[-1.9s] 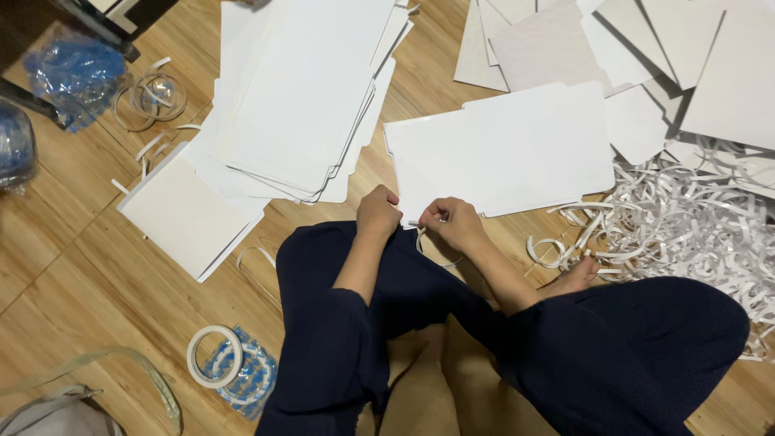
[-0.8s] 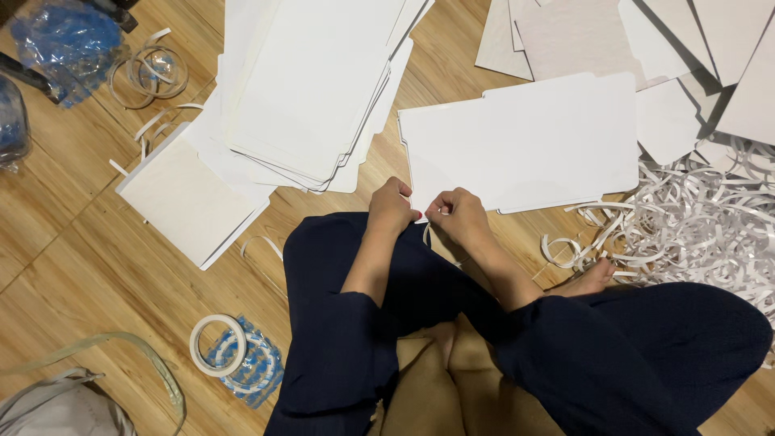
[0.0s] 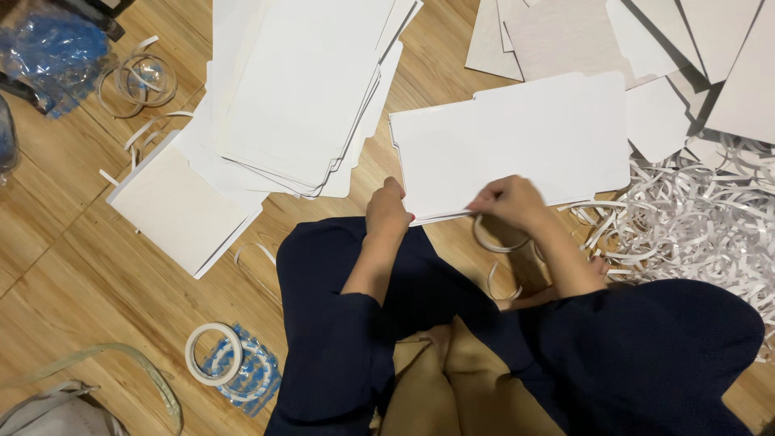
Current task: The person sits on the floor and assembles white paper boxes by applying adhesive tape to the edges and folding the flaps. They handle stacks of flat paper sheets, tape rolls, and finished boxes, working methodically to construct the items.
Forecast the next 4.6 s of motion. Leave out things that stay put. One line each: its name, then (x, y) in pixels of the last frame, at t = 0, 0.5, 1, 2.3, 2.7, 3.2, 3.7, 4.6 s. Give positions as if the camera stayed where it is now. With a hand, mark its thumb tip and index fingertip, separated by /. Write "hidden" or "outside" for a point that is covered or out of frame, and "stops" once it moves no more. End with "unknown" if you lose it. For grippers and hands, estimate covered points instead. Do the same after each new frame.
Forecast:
thin white tape roll: (500, 230) (517, 229) (515, 229) hidden (473, 235) (441, 241) (440, 242) (513, 230)
white die-cut paper sheet: (509, 145) (509, 145) (509, 145) (519, 143) (294, 61) (292, 73) stops
left hand: (410, 215)/(400, 197) (409, 215)/(399, 198) (448, 212)/(453, 182) (419, 172)/(409, 167) (231, 144)/(219, 147) (398, 214)/(401, 208) (403, 220)/(400, 214) (410, 220)/(394, 210)
right hand: (469, 207)/(477, 204) (495, 208)/(498, 204) (493, 207)/(498, 206) (492, 207)/(519, 183) (464, 211)/(463, 208) (418, 216)/(423, 217) (417, 215)/(421, 220) (490, 207)/(494, 205)

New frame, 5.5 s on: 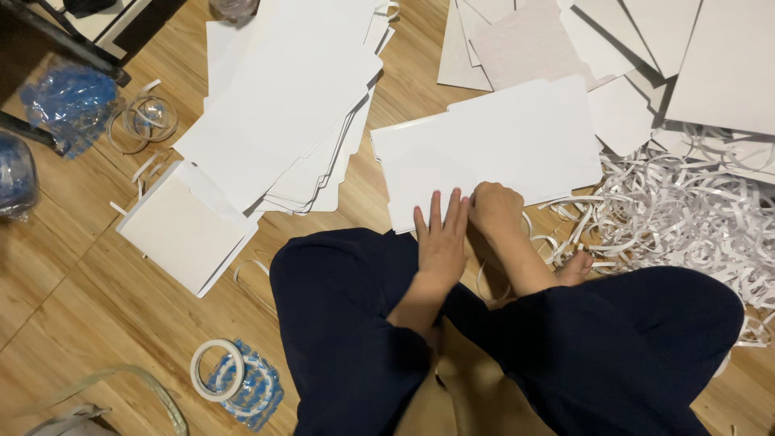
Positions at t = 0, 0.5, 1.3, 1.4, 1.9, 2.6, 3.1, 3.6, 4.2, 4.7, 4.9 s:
thin white tape roll: hidden hidden hidden (494, 249) (446, 247) (427, 248) (432, 249) (502, 230) (502, 228) hidden hidden
white die-cut paper sheet: (487, 151) (487, 151) (489, 150) (487, 148) (273, 100) (273, 108) stops
left hand: (466, 251)/(464, 201) (463, 243)/(437, 196) (411, 202)/(402, 200) (401, 186)/(384, 180) (237, 184)/(215, 189) (390, 234)/(387, 223) (392, 227)/(384, 222) (394, 227)/(385, 221) (410, 224)/(406, 180) (482, 270)/(464, 213) (466, 247)/(447, 200)
right hand: (478, 205)/(477, 206) (473, 206)/(493, 178) (458, 223)/(493, 187) (465, 212)/(490, 188) (431, 223)/(432, 221) (407, 225)/(410, 225) (406, 224)/(414, 213) (474, 214)/(479, 209) (477, 208)/(479, 208) (469, 202)/(471, 205) (465, 213)/(489, 182)

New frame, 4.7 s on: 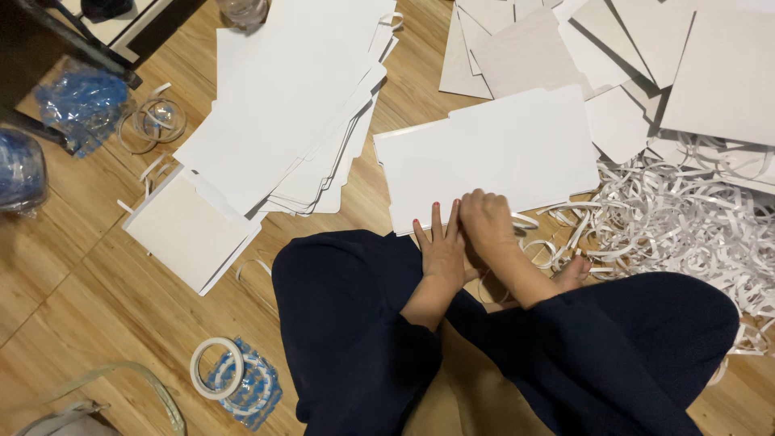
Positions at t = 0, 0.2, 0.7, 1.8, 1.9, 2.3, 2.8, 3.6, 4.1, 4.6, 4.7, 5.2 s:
thin white tape roll: hidden hidden hidden (428, 248) (428, 248) (429, 250) (432, 248) (501, 231) (502, 233) hidden hidden hidden
white die-cut paper sheet: (487, 157) (487, 157) (491, 156) (254, 116) stops
left hand: (482, 272)/(465, 215) (467, 249)/(449, 202) (419, 220)/(402, 205) (297, 189)/(286, 180) (356, 210)/(357, 203) (393, 234)/(390, 229) (389, 224)/(384, 223) (396, 227)/(383, 222) (481, 261)/(470, 206) (486, 260)/(467, 207) (460, 230)/(418, 192) (413, 198)/(405, 198)
right hand: (470, 205)/(473, 208) (467, 215)/(490, 185) (458, 234)/(484, 198) (406, 225)/(409, 225) (407, 225)/(410, 226) (407, 224)/(410, 226) (402, 228)/(409, 224) (476, 215)/(480, 213) (478, 209)/(480, 211) (490, 202)/(488, 204) (469, 209)/(495, 184) (461, 218)/(493, 189)

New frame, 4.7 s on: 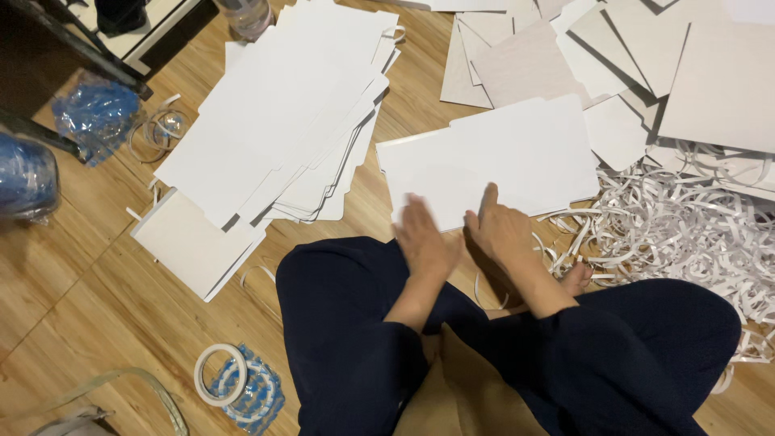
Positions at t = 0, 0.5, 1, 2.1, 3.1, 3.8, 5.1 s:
thin white tape roll: hidden hidden (483, 248) (430, 256) (502, 239) (502, 237) hidden
white die-cut paper sheet: (487, 163) (493, 163) (305, 105) (264, 126) stops
left hand: (460, 237)/(419, 199) (414, 205)/(406, 205) (249, 165)/(241, 167) (398, 236)/(390, 231) (400, 235)/(389, 231) (387, 217)/(383, 199) (413, 225)/(391, 208)
right hand: (469, 216)/(494, 191) (461, 224)/(492, 196) (475, 217)/(474, 220) (409, 233)/(414, 232) (478, 220)/(481, 218) (476, 218)/(479, 218) (460, 229)/(495, 198)

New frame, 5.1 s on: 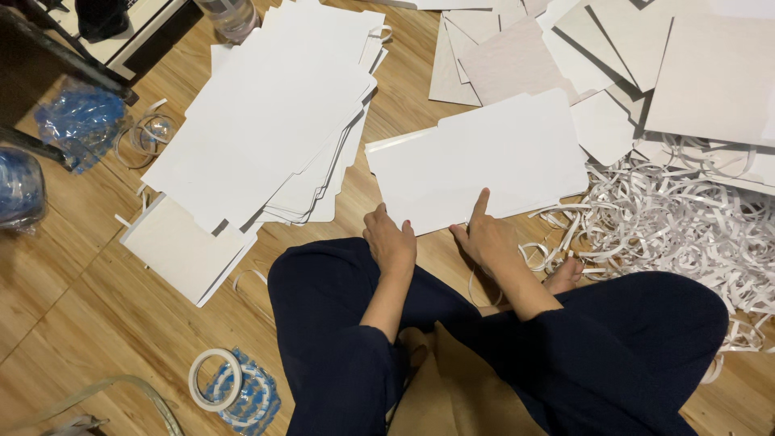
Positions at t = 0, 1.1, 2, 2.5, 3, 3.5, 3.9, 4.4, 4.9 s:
thin white tape roll: hidden (446, 255) (424, 256) (425, 256) (482, 231) (491, 238) (491, 238) hidden hidden
white die-cut paper sheet: (477, 161) (260, 129) stops
left hand: (404, 224)/(382, 207) (214, 206)/(205, 205) (383, 247)/(386, 237) (392, 240)/(385, 238) (394, 238)/(378, 233) (394, 237)/(381, 233) (430, 239)/(432, 201) (466, 252)/(446, 208) (411, 212)/(401, 206)
right hand: (452, 227)/(486, 195) (423, 236)/(426, 233) (403, 238)/(405, 237) (402, 234)/(405, 236) (448, 217)/(457, 216) (467, 221)/(471, 218) (469, 215)/(471, 218) (461, 211)/(476, 201) (450, 225)/(479, 195)

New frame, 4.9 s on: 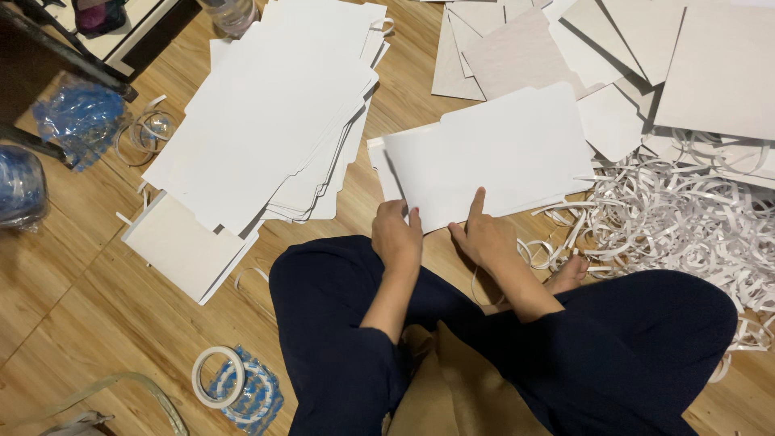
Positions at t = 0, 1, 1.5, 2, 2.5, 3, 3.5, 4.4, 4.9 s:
thin white tape roll: hidden (424, 254) (425, 254) (483, 234) (495, 240) (492, 236) hidden hidden hidden
white die-cut paper sheet: (487, 157) (248, 124) stops
left hand: (414, 211)/(403, 204) (366, 222)/(371, 218) (392, 238)/(384, 228) (392, 234)/(380, 224) (392, 233)/(382, 226) (391, 233)/(381, 226) (471, 262)/(458, 218) (407, 221)/(387, 209) (387, 196)/(386, 194)
right hand: (453, 224)/(483, 193) (401, 233)/(405, 231) (401, 232)/(406, 231) (446, 219)/(457, 218) (469, 220)/(475, 217) (474, 215)/(473, 215) (474, 215)/(470, 218) (457, 220)/(494, 190) (473, 209)/(494, 193)

